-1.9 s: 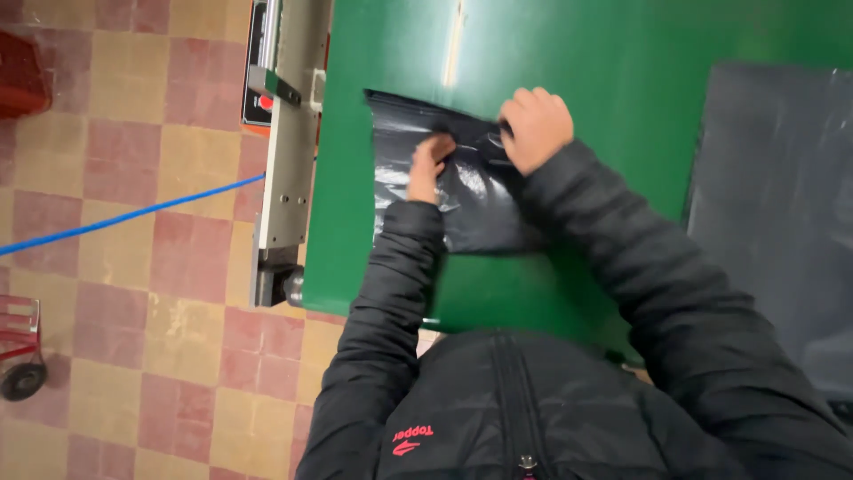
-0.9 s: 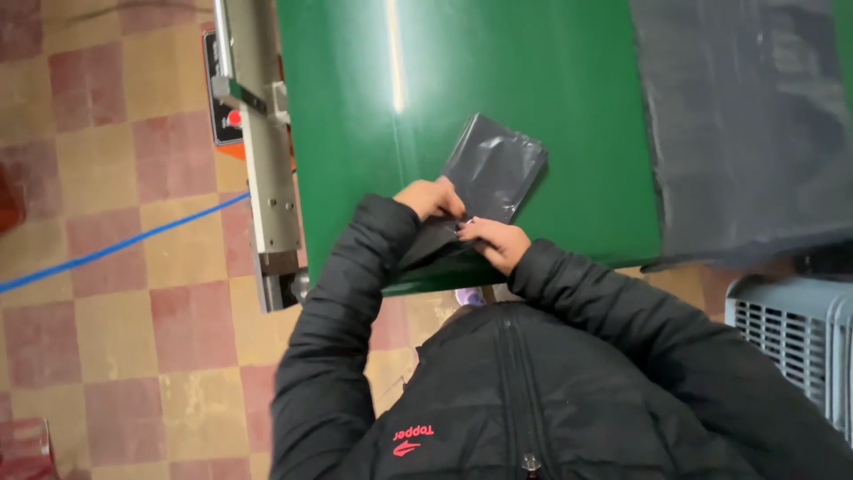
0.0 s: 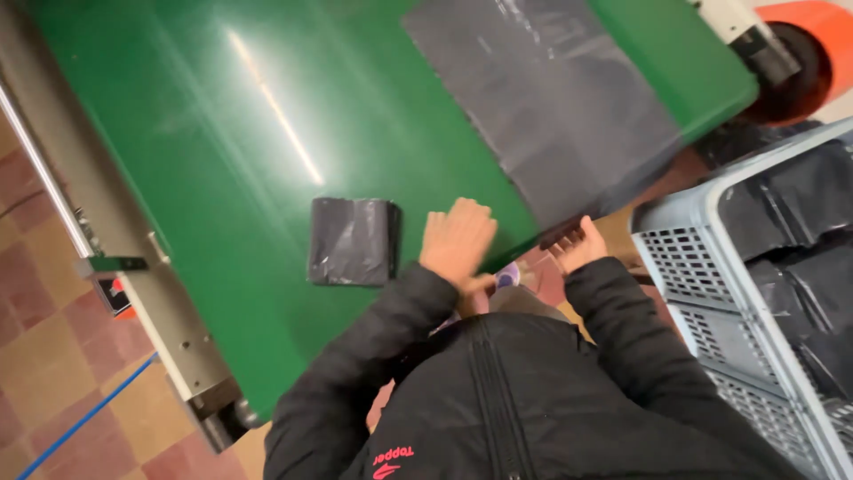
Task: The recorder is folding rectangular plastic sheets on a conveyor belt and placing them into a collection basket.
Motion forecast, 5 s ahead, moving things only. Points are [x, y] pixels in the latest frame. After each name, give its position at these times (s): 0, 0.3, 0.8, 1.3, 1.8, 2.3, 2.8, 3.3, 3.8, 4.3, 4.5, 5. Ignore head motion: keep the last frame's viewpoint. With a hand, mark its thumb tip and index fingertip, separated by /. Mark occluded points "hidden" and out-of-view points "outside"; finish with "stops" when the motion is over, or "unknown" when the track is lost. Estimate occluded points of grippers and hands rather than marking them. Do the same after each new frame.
black plastic sheet: [353, 241] [353, 241] [353, 241] [353, 241] [353, 241] [353, 241] [353, 241] [353, 241] [353, 241] [374, 207] [374, 210] [355, 228]
black plastic sheet: [546, 100] [564, 69] [556, 75] [520, 93] [510, 78] [538, 87] [567, 93] [578, 105] [523, 118] [377, 183] [377, 187] [356, 219]
left hand: [488, 280]/[490, 219] [584, 191]/[600, 171] [499, 72]/[494, 87] [443, 57]/[432, 73] [453, 62]/[484, 65] [470, 93]/[440, 89] [555, 152]/[545, 153] [552, 82]/[534, 92] [488, 139]/[471, 139] [335, 185]/[316, 190] [341, 194]/[313, 194] [343, 211]/[321, 208]
right hand: [579, 216]/[562, 219] [628, 209]/[621, 183] [661, 37]/[656, 26] outside outside [602, 91]/[599, 84] [558, 162]/[549, 147] [604, 122]/[591, 115] [532, 133]/[535, 106] [389, 198]/[389, 175] [388, 199]/[391, 178] [385, 226]/[384, 170]

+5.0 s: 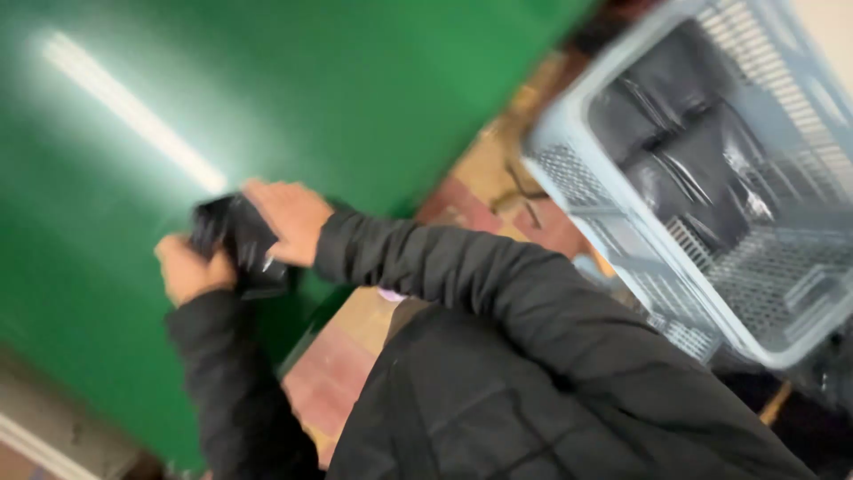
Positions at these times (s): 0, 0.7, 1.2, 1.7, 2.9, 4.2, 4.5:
black plastic sheet: [244, 249] [796, 219] [720, 205] hidden hidden hidden hidden
black plastic sheet: [244, 237] [812, 213] [729, 200] hidden hidden hidden hidden
black plastic sheet: hidden hidden hidden hidden [306, 189] [328, 201] [322, 192]
left hand: [219, 237]/[190, 241] [624, 165]/[640, 140] [533, 172]/[530, 160] [425, 235]/[426, 250] [419, 285]/[391, 262] [212, 216]/[202, 224] [304, 195]/[279, 180]
right hand: [271, 246]/[246, 182] [845, 226]/outside [779, 209]/[801, 203] [716, 114]/[724, 96] [446, 256]/[410, 236] [293, 118]/[274, 94] [292, 113]/[281, 97]

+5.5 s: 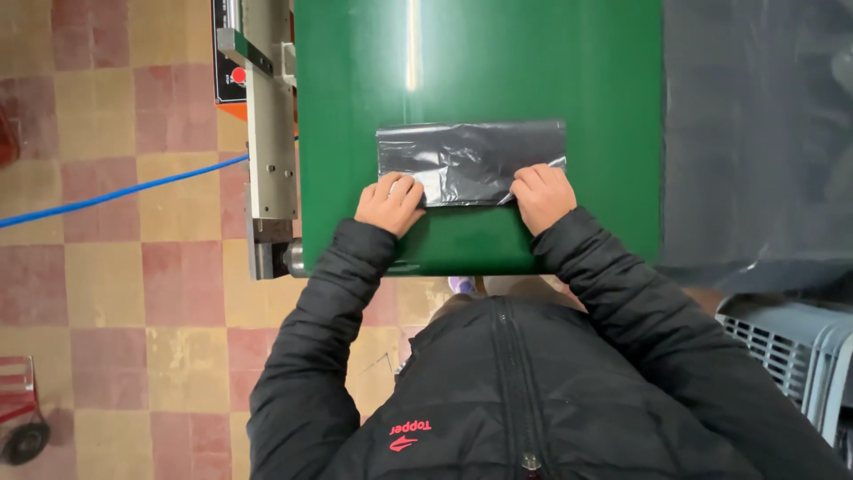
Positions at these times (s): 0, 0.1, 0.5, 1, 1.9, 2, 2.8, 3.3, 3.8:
black plastic sheet: [472, 163] [472, 159] [481, 168] [469, 172] [448, 143] stops
black plastic sheet: [760, 140] [760, 140] [760, 140] [760, 140] [710, 102] [711, 85] [660, 61] [643, 53] [691, 85]
left hand: [419, 211]/[420, 183] [411, 200]/[414, 191] [456, 170]/[462, 183] [443, 160]/[423, 159] [731, 161]/[759, 145] [715, 87]/[721, 73] outside [735, 88]/[758, 48] outside/[653, 25]
right hand: [518, 194]/[514, 190] [516, 195]/[511, 187] [486, 222]/[475, 204] [546, 247]/[531, 237] outside outside outside outside [808, 103]/[806, 90]

